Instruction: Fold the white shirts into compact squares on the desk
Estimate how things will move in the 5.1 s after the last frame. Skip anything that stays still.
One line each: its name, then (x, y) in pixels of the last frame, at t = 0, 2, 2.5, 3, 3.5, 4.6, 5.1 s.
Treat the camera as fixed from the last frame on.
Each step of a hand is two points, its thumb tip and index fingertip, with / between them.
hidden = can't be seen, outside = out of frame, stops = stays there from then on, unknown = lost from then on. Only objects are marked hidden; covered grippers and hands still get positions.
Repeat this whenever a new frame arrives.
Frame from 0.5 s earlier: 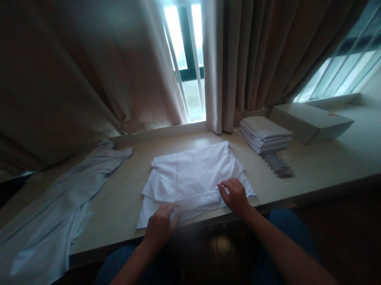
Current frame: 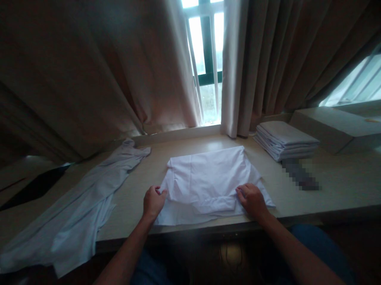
left hand: (167, 190)/(161, 188) (172, 177)/(175, 176) (175, 176)/(178, 174) (169, 183)/(168, 175) (184, 190)/(179, 179) (171, 166)/(169, 164) (174, 159)/(173, 161)
right hand: (239, 190)/(238, 191) (239, 189)/(239, 190) (238, 188)/(239, 190) (238, 189)/(238, 190) (238, 189)/(238, 189) (182, 191)/(184, 179) (183, 190)/(185, 179)

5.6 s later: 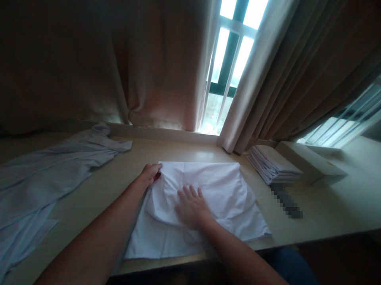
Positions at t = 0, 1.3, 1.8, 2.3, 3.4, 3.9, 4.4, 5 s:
white shirt: hidden (199, 205) (198, 205) (201, 203) (198, 208) (194, 211) (195, 209) (194, 207)

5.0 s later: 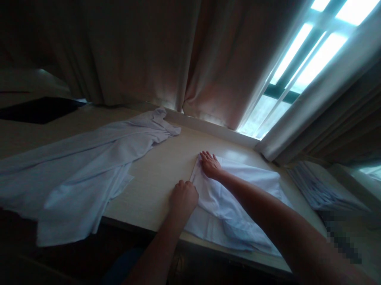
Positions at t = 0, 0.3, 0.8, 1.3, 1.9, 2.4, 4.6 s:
white shirt: (237, 202) (238, 201) (242, 202) (245, 203) (253, 203) (253, 205) hidden
left hand: (193, 187)/(190, 188) (187, 187)/(189, 186) (208, 205)/(206, 187) (207, 202)/(204, 185) (246, 238)/(258, 223) (247, 238)/(259, 223) unknown
right hand: (201, 160)/(200, 152) (198, 163)/(200, 156) (202, 169)/(205, 157) (304, 234)/(303, 220) (298, 211)/(299, 214) (295, 211)/(300, 209) unknown

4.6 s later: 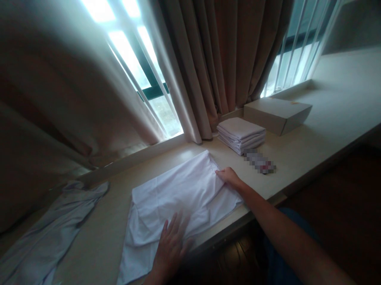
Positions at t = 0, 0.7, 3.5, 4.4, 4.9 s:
white shirt: hidden (177, 207) (179, 205) (175, 208) (172, 213)

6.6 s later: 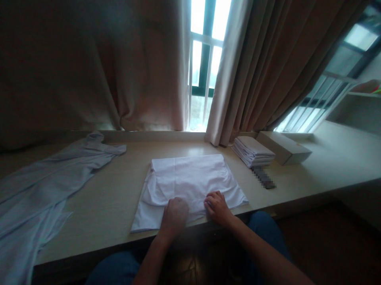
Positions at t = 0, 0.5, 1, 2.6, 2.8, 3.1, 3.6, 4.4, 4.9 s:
white shirt: (189, 188) (189, 188) (190, 188) (191, 193) (190, 193) (190, 193) (191, 199) stops
left hand: (188, 207)/(190, 207) (184, 204)/(185, 205) (189, 207)/(193, 202) (209, 228)/(208, 207) (208, 210)/(208, 195) (204, 206)/(204, 191) (197, 213)/(199, 197) (128, 237)/(143, 212) (135, 225)/(154, 215)
right hand: (206, 204)/(205, 203) (206, 201)/(210, 200) (209, 199)/(208, 195) (232, 179)/(237, 182) unknown

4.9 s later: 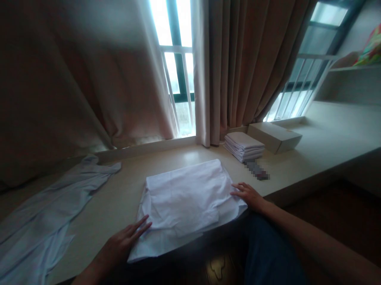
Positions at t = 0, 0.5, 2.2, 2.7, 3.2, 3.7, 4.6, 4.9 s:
white shirt: (186, 204) (188, 200) (186, 188) stops
left hand: (132, 238)/(149, 225) (140, 235)/(148, 226) (147, 193)/(149, 197) unknown
right hand: (240, 197)/(231, 194) (238, 199)/(234, 196) (222, 168)/(223, 172) unknown

